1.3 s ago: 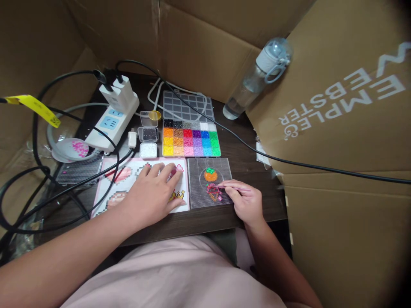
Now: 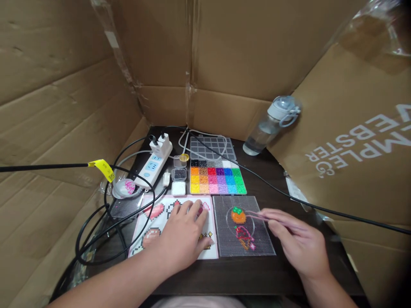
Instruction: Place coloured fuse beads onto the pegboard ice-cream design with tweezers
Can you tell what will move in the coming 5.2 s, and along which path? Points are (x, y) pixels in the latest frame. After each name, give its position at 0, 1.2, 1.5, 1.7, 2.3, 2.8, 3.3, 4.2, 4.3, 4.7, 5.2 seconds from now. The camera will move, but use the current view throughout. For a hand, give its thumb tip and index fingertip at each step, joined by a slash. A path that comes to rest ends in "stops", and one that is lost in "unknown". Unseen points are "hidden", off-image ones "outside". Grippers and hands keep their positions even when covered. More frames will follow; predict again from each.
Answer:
pink tweezers: (276, 222) (218, 185) (218, 185) (217, 185) (218, 184) (219, 184) (218, 185) (228, 181) (231, 180) (247, 199) (269, 227)
left hand: (211, 239)/(209, 212) (211, 238)/(208, 211) (211, 239)/(208, 211) (211, 239)/(208, 211) (211, 238)/(208, 211) (211, 238)/(208, 210) (210, 239)/(208, 211) (204, 228)/(200, 209) (204, 229)/(200, 209) (205, 238)/(201, 207) (193, 223)/(200, 208)
right hand: (267, 218)/(260, 216) (214, 184)/(211, 185) (214, 184)/(211, 185) (214, 184)/(211, 186) (214, 185)/(210, 186) (216, 184)/(212, 185) (215, 184)/(211, 186) (220, 180)/(216, 182) (224, 179)/(220, 180) (247, 197)/(241, 198) (265, 225)/(258, 224)

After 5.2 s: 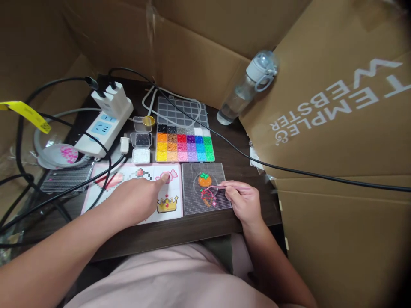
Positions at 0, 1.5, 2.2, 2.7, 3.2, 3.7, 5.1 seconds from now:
pink tweezers: (229, 187) (225, 191) (224, 191) (225, 191) (240, 179) (239, 157) (199, 140)
right hand: (226, 186)/(220, 186) (221, 189)/(216, 191) (220, 190)/(216, 191) (220, 190)/(216, 191) (245, 178)/(243, 179) (242, 156)/(241, 158) (202, 136)/(201, 138)

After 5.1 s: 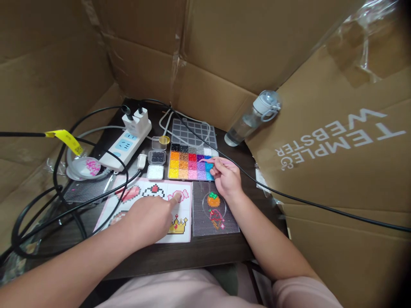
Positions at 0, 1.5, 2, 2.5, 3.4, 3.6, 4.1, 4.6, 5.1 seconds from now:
pink tweezers: (211, 161) (202, 169) (203, 168) (207, 167) (235, 217) stops
right hand: (214, 158)/(213, 160) (197, 168)/(193, 170) (197, 168)/(194, 169) (201, 165)/(197, 167) (232, 216)/(226, 217) (232, 214)/(226, 214) stops

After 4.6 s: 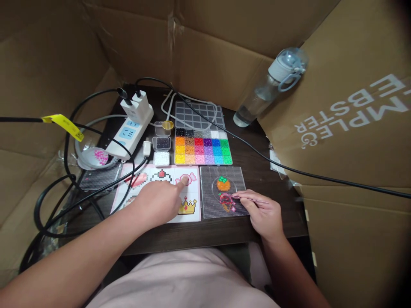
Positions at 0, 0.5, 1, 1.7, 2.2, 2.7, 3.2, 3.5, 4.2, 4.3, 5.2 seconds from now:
left hand: (175, 195)/(185, 177) (175, 193)/(186, 178) (173, 188)/(187, 180) (175, 185)/(188, 181) (174, 183)/(187, 180) (174, 183)/(185, 179) (174, 184)/(186, 179) stops
right hand: (241, 197)/(235, 197) (241, 197)/(235, 197) (241, 197)/(235, 197) (242, 196)/(236, 196) (243, 197)/(237, 196) (245, 199)/(239, 200) (246, 203)/(239, 206) stops

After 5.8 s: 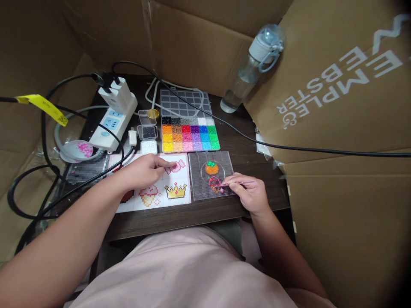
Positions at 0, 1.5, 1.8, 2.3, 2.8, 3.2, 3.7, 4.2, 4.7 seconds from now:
pink tweezers: (234, 183) (230, 176) (232, 178) (234, 182) (233, 183) (233, 182) (234, 181) (230, 176) (229, 176)
right hand: (230, 182)/(224, 186) (226, 176)/(221, 178) (231, 177)/(226, 179) (228, 182)/(223, 184) (228, 182)/(223, 185) (228, 182)/(222, 184) (229, 181)/(224, 183) (226, 176)/(221, 178) (225, 176)/(220, 178)

